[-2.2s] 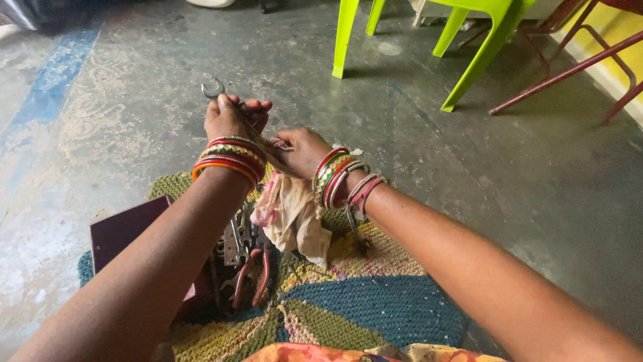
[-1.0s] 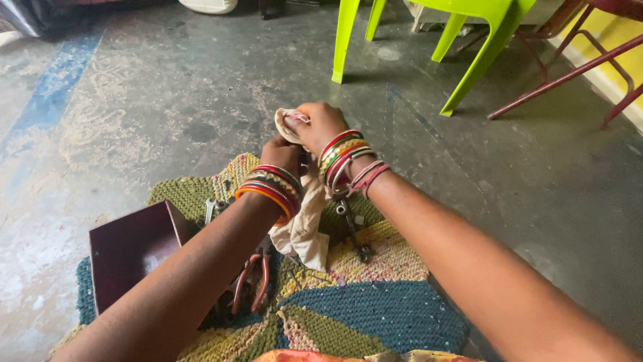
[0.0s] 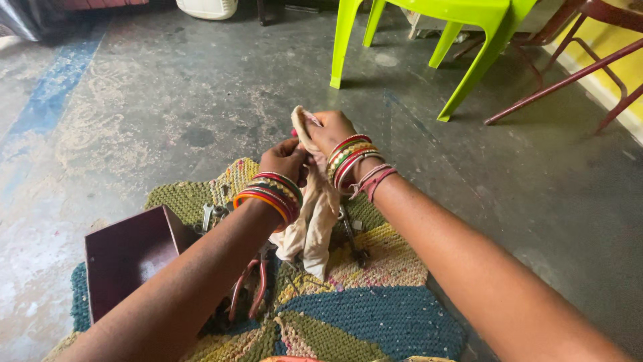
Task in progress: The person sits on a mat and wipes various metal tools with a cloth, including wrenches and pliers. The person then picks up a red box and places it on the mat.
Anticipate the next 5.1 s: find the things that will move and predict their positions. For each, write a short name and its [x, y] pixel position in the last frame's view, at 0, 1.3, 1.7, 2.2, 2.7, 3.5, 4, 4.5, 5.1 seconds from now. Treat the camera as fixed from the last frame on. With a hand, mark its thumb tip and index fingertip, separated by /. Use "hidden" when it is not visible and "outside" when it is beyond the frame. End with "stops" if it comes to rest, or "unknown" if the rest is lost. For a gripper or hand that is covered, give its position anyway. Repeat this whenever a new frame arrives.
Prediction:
silver open-ended wrench: hidden [268, 121] [267, 122] [266, 124] [266, 139] [295, 142] [290, 143] [285, 144] [282, 152]
left hand: [304, 146]/[310, 145] [272, 117]/[278, 116] [270, 117]/[275, 118] [271, 118]/[274, 114] [270, 127]/[266, 130] [303, 150]/[307, 147] [313, 150]/[319, 151] [284, 138]/[295, 154] [287, 148]/[289, 145]
right hand: [296, 116]/[293, 130] [292, 149]/[293, 152] [293, 165]/[297, 173] [289, 174]/[297, 181] [293, 143]/[310, 163] [295, 139]/[298, 136] [318, 119]/[322, 133] [309, 119]/[311, 139] [305, 131]/[312, 134]

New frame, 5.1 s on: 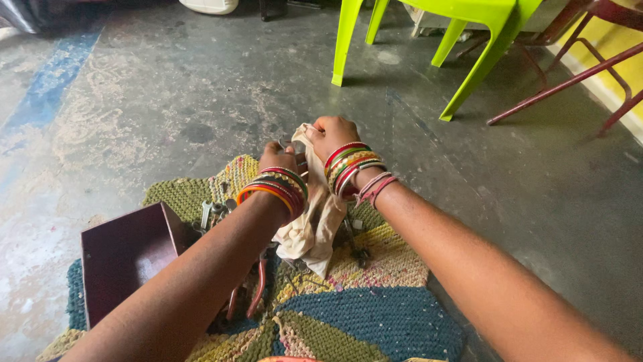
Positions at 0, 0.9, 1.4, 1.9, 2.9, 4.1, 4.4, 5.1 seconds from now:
stained cream cloth: [313, 209] [325, 210] [311, 201] [326, 245] [320, 250] [305, 244] stops
silver open-ended wrench: [284, 151] [233, 211] [228, 218] stops
left hand: [290, 147]/[291, 144] [243, 198]/[244, 200] [282, 187]/[277, 178] [318, 241]/[312, 243] [305, 206]/[308, 209] [284, 203]/[293, 206] [287, 206]/[290, 210] [289, 194]/[296, 202]
right hand: [308, 130]/[315, 133] [331, 148]/[338, 152] [308, 146]/[303, 154] [339, 199]/[340, 196] [330, 218]/[337, 213] [287, 200]/[285, 197] [289, 204]/[293, 200] [294, 192]/[295, 192]

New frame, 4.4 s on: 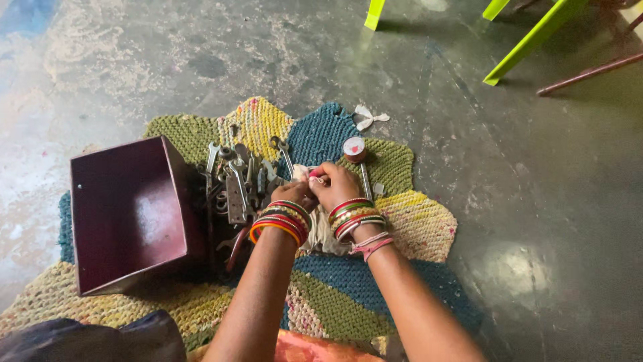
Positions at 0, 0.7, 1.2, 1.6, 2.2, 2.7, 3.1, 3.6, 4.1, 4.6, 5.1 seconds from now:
stained cream cloth: [320, 226] [323, 224] [326, 217] [324, 220] [323, 224] [327, 214] [323, 223] [328, 225] [333, 210] [331, 219] [334, 220]
small metal socket: hidden [312, 189] hidden hidden hidden [313, 189] hidden hidden hidden [322, 180] [331, 179]
left hand: [303, 178]/[306, 183] [309, 167]/[315, 176] [307, 168]/[317, 175] [305, 165]/[315, 174] [308, 171]/[317, 176] [309, 168]/[321, 172] [308, 165]/[315, 166] [312, 164]/[319, 173] [314, 166]/[319, 172] [323, 178]/[321, 176] [332, 182]/[326, 175]
right hand: [309, 180]/[314, 175] [319, 169]/[319, 169] [326, 166]/[323, 166] [319, 167]/[319, 165] [317, 174]/[318, 169] [324, 166]/[322, 160] [318, 174]/[318, 168] [322, 174]/[323, 165] [338, 158]/[335, 153] [330, 171]/[323, 163] [335, 170]/[328, 165]

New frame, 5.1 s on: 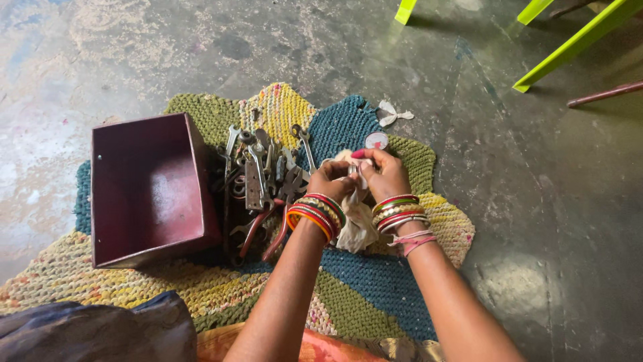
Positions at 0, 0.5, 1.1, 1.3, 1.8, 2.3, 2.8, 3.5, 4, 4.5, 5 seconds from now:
stained cream cloth: [355, 213] [353, 215] [352, 203] [344, 202] [351, 201] [344, 166] [338, 157] [349, 154] [340, 147] [346, 148] [351, 198]
left hand: [354, 174]/[347, 167] [352, 174]/[347, 166] [335, 163]/[329, 162] [334, 159]/[336, 162] [349, 169]/[347, 171] [350, 168]/[349, 166] [341, 170]/[337, 164] [352, 168]/[349, 159] [348, 156]/[346, 153] [342, 159]/[343, 161] [348, 164]/[349, 166]
right hand: [361, 162]/[354, 156] [360, 164]/[353, 159] [364, 159]/[360, 151] [344, 158]/[345, 147] [358, 149]/[352, 147] [360, 157]/[355, 152] [350, 164]/[341, 155] [362, 156]/[356, 148] [353, 158]/[351, 145] [355, 159]/[350, 146] [365, 153]/[355, 147]

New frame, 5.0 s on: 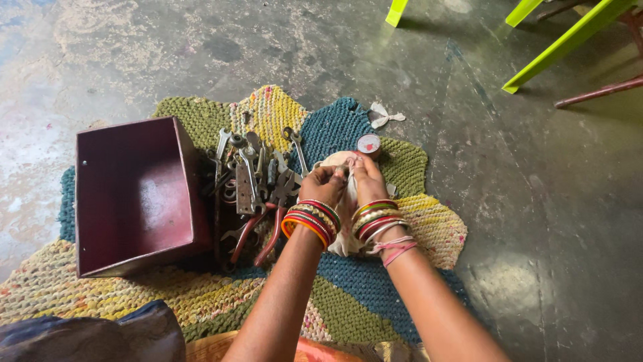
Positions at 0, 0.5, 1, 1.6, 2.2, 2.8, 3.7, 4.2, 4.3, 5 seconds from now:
stained cream cloth: [344, 201] [343, 196] [343, 196] [339, 206] [343, 206] [344, 209] [343, 215] [352, 222] [350, 222] [345, 226]
small metal socket: [342, 171] [339, 173] hidden hidden hidden hidden hidden [292, 164] stops
long dark ring spanner: [378, 182] [378, 182] [378, 182] [378, 182] [378, 182] [378, 182] [378, 182] [378, 182] [378, 182] [369, 163]
small red roll with white top: [369, 146] [369, 146] [369, 146] [369, 146] [369, 146] [369, 146] [369, 146] [369, 146] [369, 146] [353, 146]
left hand: [340, 168]/[341, 170] [342, 172]/[338, 172] [330, 165]/[329, 168] [330, 166]/[326, 163] [332, 167]/[332, 161] [337, 171]/[335, 163] [295, 178]/[288, 174] [285, 168]/[264, 164] [290, 167]/[269, 163] [329, 168]/[329, 167]
right hand: [357, 156]/[348, 150] [352, 164]/[348, 158] [338, 171]/[342, 161] [336, 172]/[340, 161] [345, 167]/[341, 160] [347, 173]/[348, 160] [382, 187]/[381, 183] [389, 200]/[399, 191] [382, 205]/[392, 196] [364, 204]/[372, 203]

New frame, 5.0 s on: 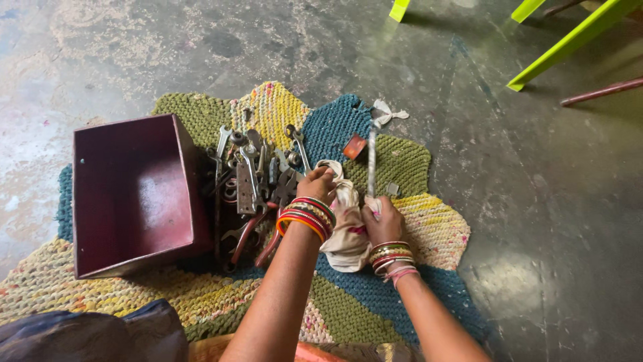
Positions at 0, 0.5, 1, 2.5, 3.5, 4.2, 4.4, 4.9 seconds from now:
stained cream cloth: [347, 226] [359, 215] [331, 195] [342, 239] [346, 247] [346, 248] [346, 246] [366, 195]
long dark ring spanner: [372, 166] [313, 160] [351, 176] [337, 181] [352, 183] [352, 181] [350, 179] [345, 177]
left hand: [331, 168]/[331, 167] [322, 154]/[328, 158] [361, 190]/[353, 175] [332, 158]/[334, 150] [347, 159]/[350, 150] stops
right hand: [366, 205]/[374, 203] [386, 163]/[379, 173] [349, 148]/[354, 140] [340, 209]/[341, 209] [351, 209]/[354, 205] [350, 212]/[352, 206] [349, 203]/[351, 203] [387, 149]/[382, 143]

